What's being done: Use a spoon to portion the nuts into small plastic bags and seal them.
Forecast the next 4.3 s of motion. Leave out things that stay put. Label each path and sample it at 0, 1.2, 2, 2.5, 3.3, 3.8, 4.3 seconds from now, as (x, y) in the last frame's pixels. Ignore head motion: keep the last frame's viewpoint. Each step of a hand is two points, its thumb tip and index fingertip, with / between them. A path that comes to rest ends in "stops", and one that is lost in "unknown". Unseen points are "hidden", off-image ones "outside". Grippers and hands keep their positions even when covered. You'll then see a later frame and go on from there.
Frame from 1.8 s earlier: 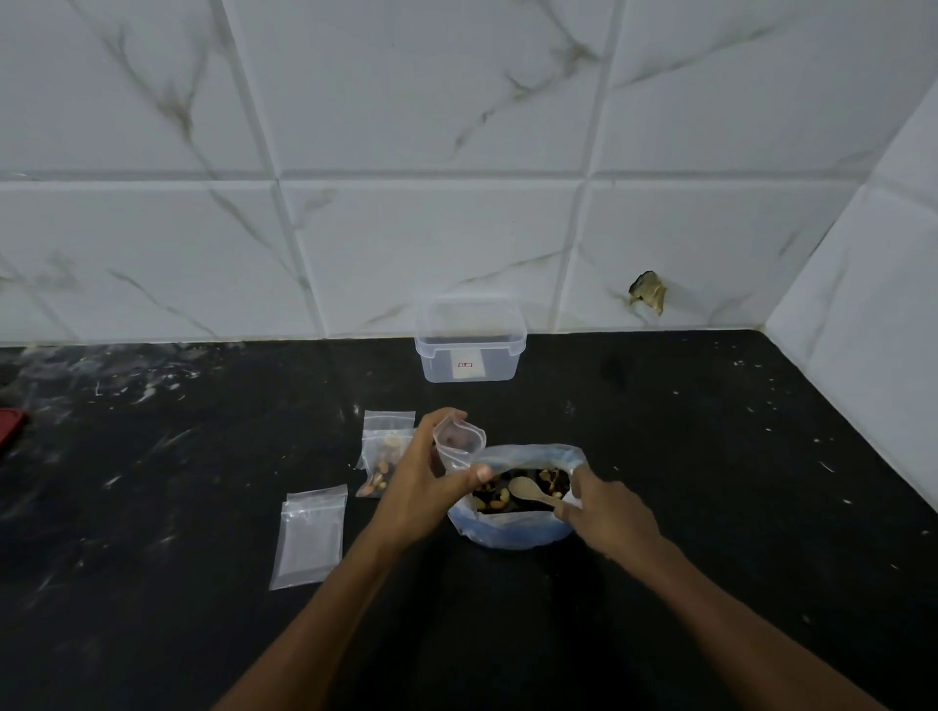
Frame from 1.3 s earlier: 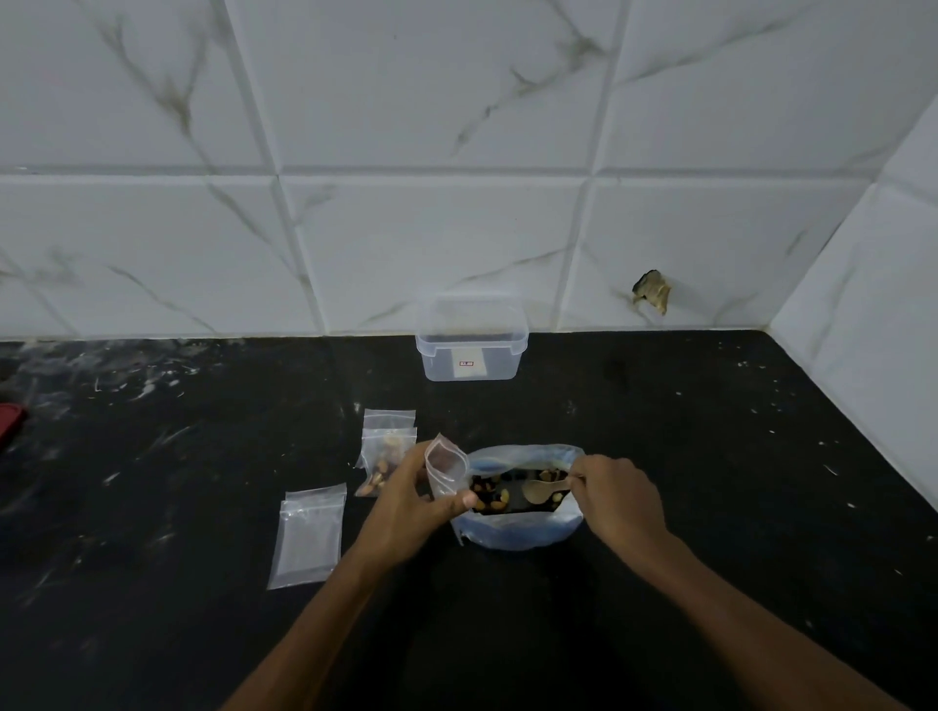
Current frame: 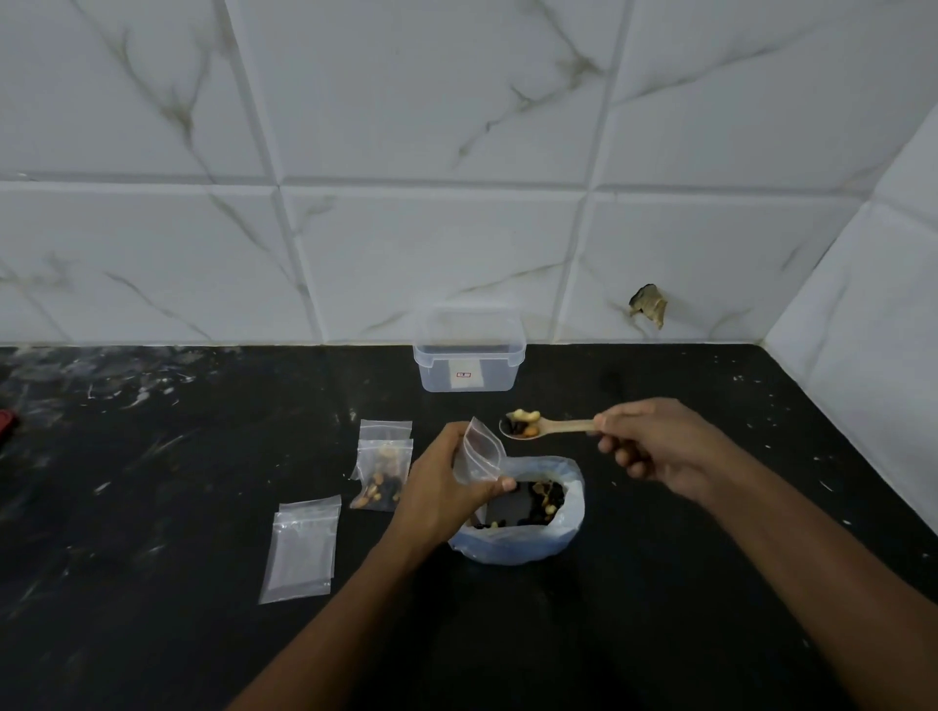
small wooden spoon: (551, 427) (554, 469) (546, 498) (522, 508) (543, 418) (510, 447) (564, 485)
small clear zip bag: (479, 457) (465, 464) (467, 475) (465, 476) (493, 452) (492, 448) (455, 465)
left hand: (513, 482)/(487, 429) (496, 481)/(475, 449) (500, 494)/(484, 460) (500, 495)/(484, 459) (523, 469)/(495, 427) (525, 461)/(499, 433) (487, 479)/(471, 453)
right hand: (598, 424)/(587, 436) (568, 448)/(563, 458) (567, 475)/(563, 484) (551, 505)/(538, 502) (589, 409)/(573, 410) (531, 495)/(526, 479) (592, 476)/(585, 490)

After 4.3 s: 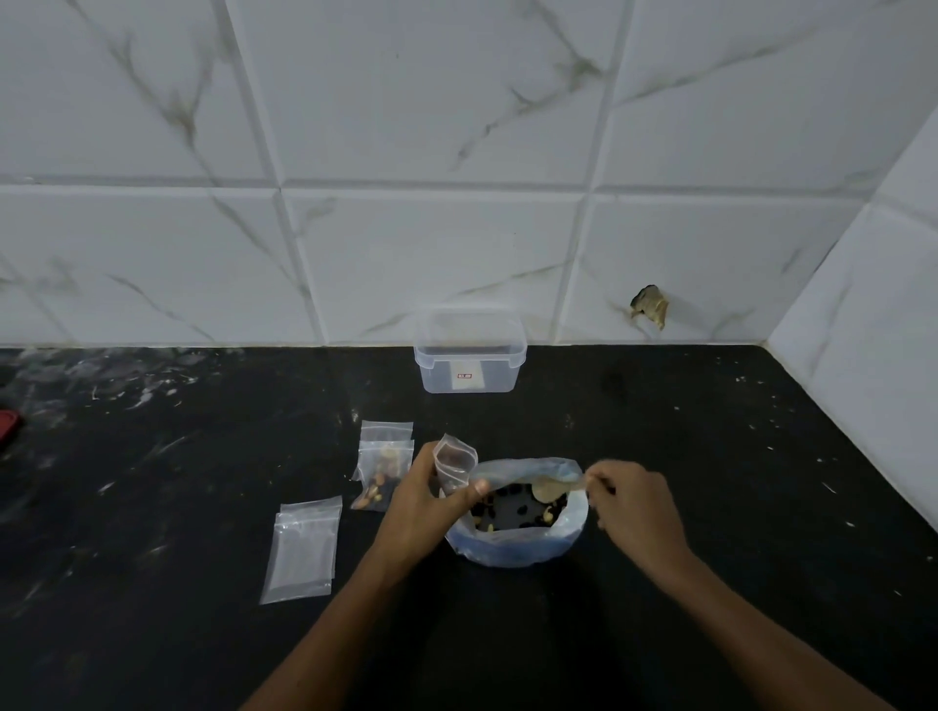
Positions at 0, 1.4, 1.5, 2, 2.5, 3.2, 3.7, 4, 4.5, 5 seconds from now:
small wooden spoon: (564, 487) (540, 420) (533, 419) (526, 416) (537, 495) (543, 518) stops
small clear zip bag: (454, 466) (476, 452) (482, 449) (481, 443) (467, 446) (472, 450) (491, 445) (498, 445) (499, 464) (502, 469)
left hand: (486, 480)/(471, 454) (508, 468)/(481, 428) (515, 464)/(488, 423) (518, 454)/(490, 425) (505, 458)/(472, 425) (511, 462)/(476, 429) (524, 463)/(496, 428) (476, 432)/(482, 427) (493, 439)/(499, 439) (499, 441)/(505, 444)
right hand: (592, 478)/(585, 491) (590, 418)/(571, 417) (577, 409)/(559, 412) (556, 433)/(547, 433) (561, 508)/(549, 511) (556, 521)/(554, 538) (503, 461)/(504, 453) (528, 427)/(518, 433) (517, 440)/(510, 442) (509, 446)/(501, 442)

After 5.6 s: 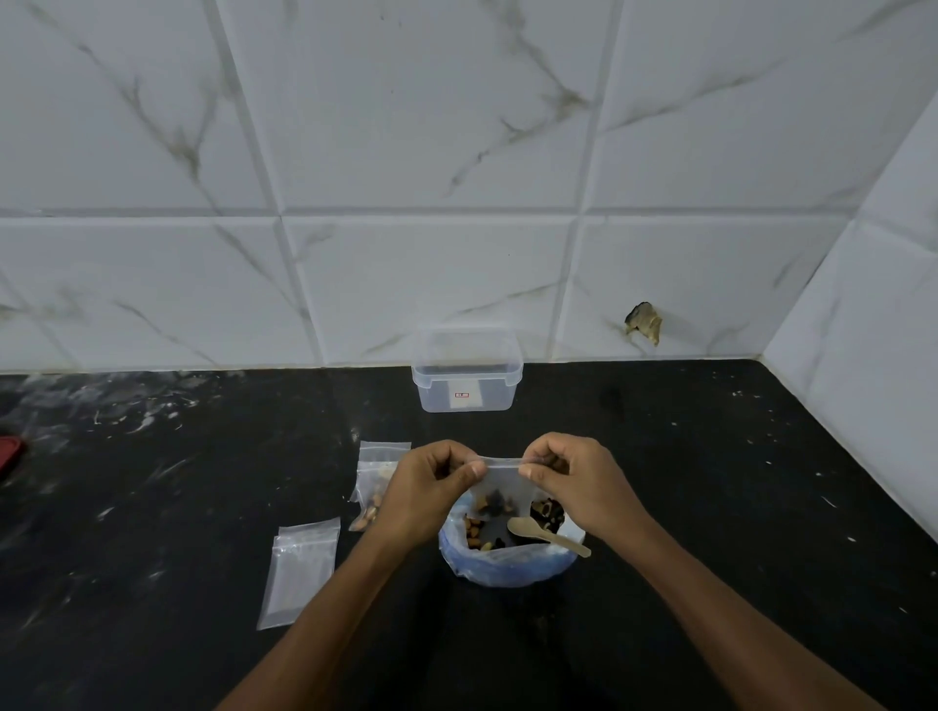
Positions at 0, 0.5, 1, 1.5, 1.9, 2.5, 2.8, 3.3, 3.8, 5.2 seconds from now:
small clear zip bag: (498, 491) (494, 489) (489, 489) (465, 499) (386, 503) (379, 508) (380, 503) (374, 499) (378, 514) (378, 514)
small clear zip bag: (299, 573) (299, 573) (299, 573) (299, 573) (299, 573) (299, 573) (299, 573) (299, 573) (297, 574) (499, 479)
left hand: (479, 464)/(481, 470) (469, 465)/(475, 466) (456, 467)/(464, 469) (428, 476)/(436, 486) (348, 516)/(357, 499) (353, 539)/(370, 515) (359, 536)/(377, 527) (288, 541)/(289, 511) (275, 587)/(270, 564) (492, 483)/(497, 497)
right hand: (525, 466)/(522, 467) (523, 467)/(518, 468) (526, 470)/(519, 473) (478, 509)/(474, 481) (414, 522)/(408, 521) (396, 522)/(398, 520) (401, 513)/(409, 513) (366, 520)/(371, 507) (326, 593)/(337, 582) (498, 466)/(495, 492)

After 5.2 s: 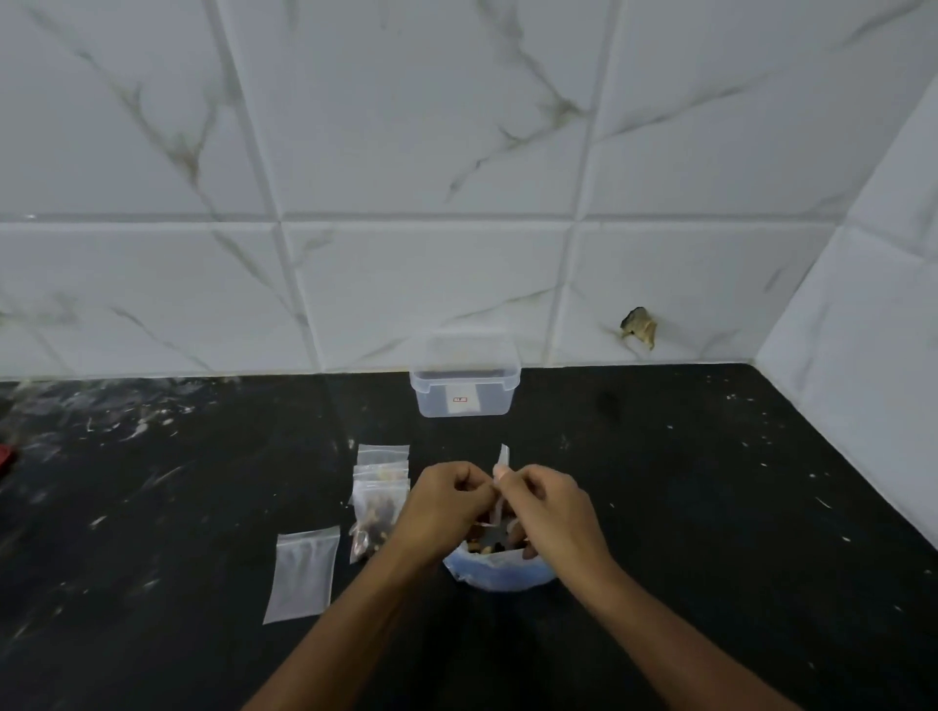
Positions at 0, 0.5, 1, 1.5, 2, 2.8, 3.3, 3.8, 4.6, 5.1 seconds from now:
small wooden spoon: (551, 540) (551, 540) (551, 540) (540, 537) (541, 536) (543, 535) (517, 523) (549, 487) (506, 464) (555, 473)
small clear zip bag: (500, 481) (533, 492) (525, 481) (456, 474) (463, 500) (463, 511) (458, 501) (464, 478) (493, 464) (457, 474)
left hand: (492, 485)/(497, 499) (500, 481)/(499, 487) (550, 523)/(533, 460) (485, 495)/(458, 449) (491, 528)/(474, 482) (496, 533)/(481, 496) (491, 525)/(474, 485) (497, 498)/(475, 462) (525, 482)/(497, 450) (490, 489)/(462, 462)
right hand: (499, 468)/(496, 494) (543, 481)/(562, 506) (521, 469)/(539, 495) (553, 541)/(558, 521) (551, 498)/(539, 489) (558, 513)/(558, 513) (539, 511)/(529, 514) (586, 479)/(572, 482) (537, 490)/(529, 491) (586, 459)/(577, 471)

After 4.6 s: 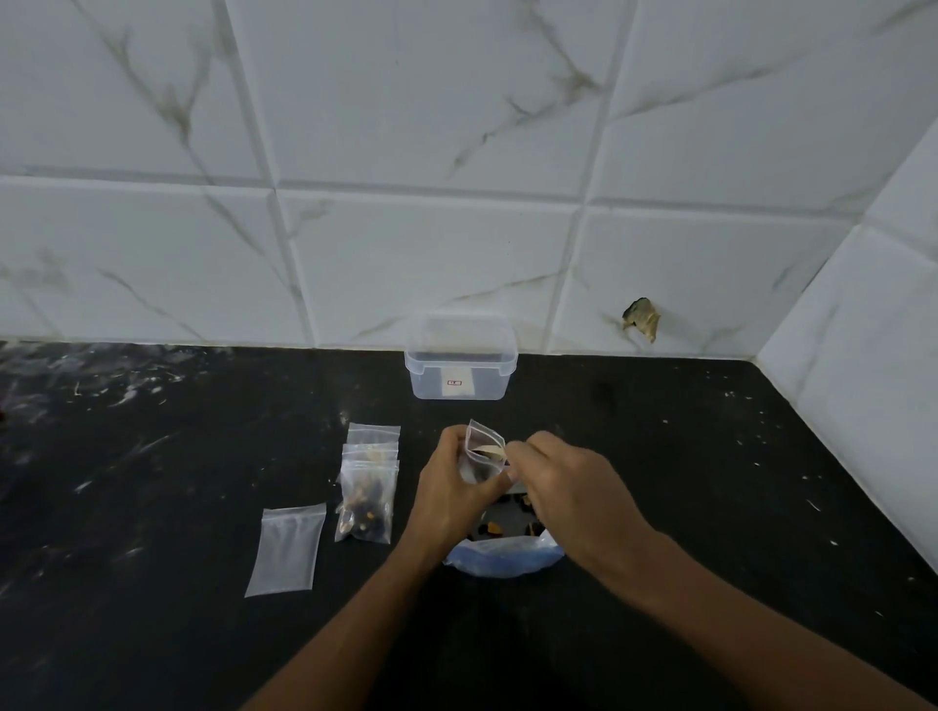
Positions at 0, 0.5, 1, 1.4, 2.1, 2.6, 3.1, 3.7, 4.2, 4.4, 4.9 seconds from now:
small wooden spoon: (497, 452) (546, 463) (503, 512) (496, 521) (535, 430) (495, 445) (548, 498) (501, 517) (529, 501) (544, 452) (516, 422)
small clear zip bag: (482, 454) (443, 463) (447, 474) (450, 475) (456, 457) (474, 447) (445, 469) (448, 471) (447, 456) (455, 453) (472, 442)
left hand: (515, 472)/(489, 437) (479, 476)/(453, 447) (477, 492)/(460, 461) (481, 492)/(460, 462) (488, 471)/(459, 440) (509, 460)/(481, 431) (476, 480)/(458, 454) (480, 482)/(459, 454) (478, 467)/(456, 439) (485, 468)/(459, 435) (503, 450)/(472, 425)
right hand: (527, 481)/(519, 481) (578, 452)/(568, 463) (525, 511)/(515, 520) (516, 512)/(503, 517) (580, 431)/(562, 431) (529, 464)/(517, 467) (566, 480)/(562, 477) (528, 506)/(516, 509) (564, 499)/(551, 496) (584, 454)/(568, 454) (547, 409)/(534, 415)

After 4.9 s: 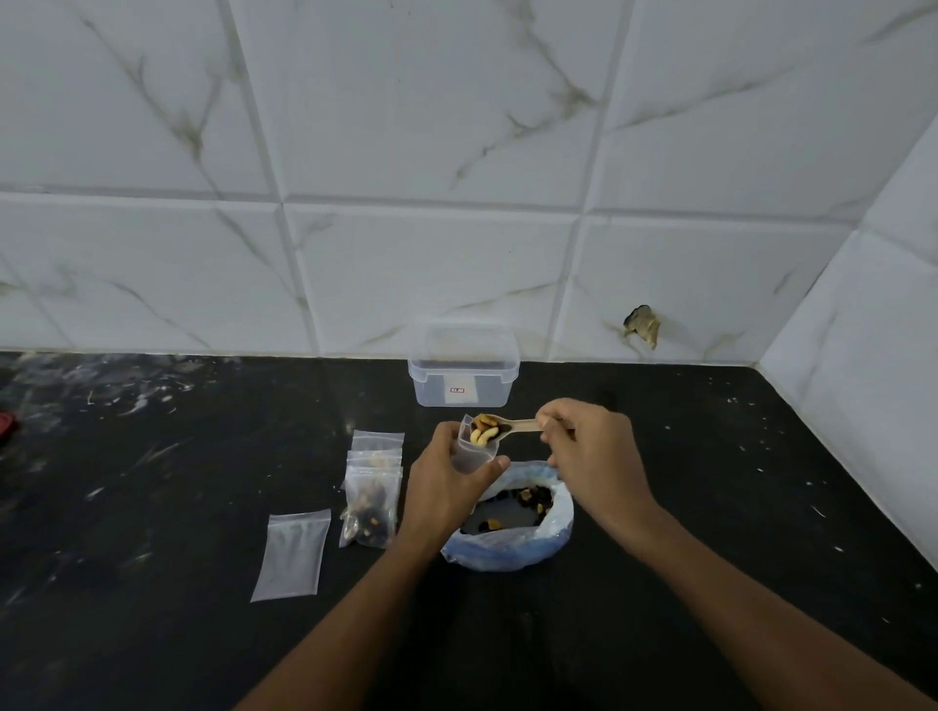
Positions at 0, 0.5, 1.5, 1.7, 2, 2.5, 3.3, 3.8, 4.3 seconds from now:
small wooden spoon: (513, 425) (504, 428) (522, 505) (525, 520) stops
small clear zip bag: (473, 447) (470, 451) (470, 463) (475, 463) (487, 484) (491, 488) (487, 493) (484, 495) (475, 498)
left hand: (505, 455)/(473, 431) (501, 460)/(475, 437) (494, 477)/(471, 445) (496, 481)/(476, 437) (461, 453)/(469, 456) (471, 461)/(476, 464) (485, 462)/(490, 467) (466, 466)/(469, 473) (446, 470)/(448, 478)
right hand: (546, 414)/(534, 420) (537, 438)/(528, 446) (472, 483)/(477, 467) (496, 462)/(486, 462) (506, 457)/(499, 461) (514, 462)/(505, 464) (497, 470)/(491, 470) (499, 471)/(494, 474) (497, 475)/(495, 479)

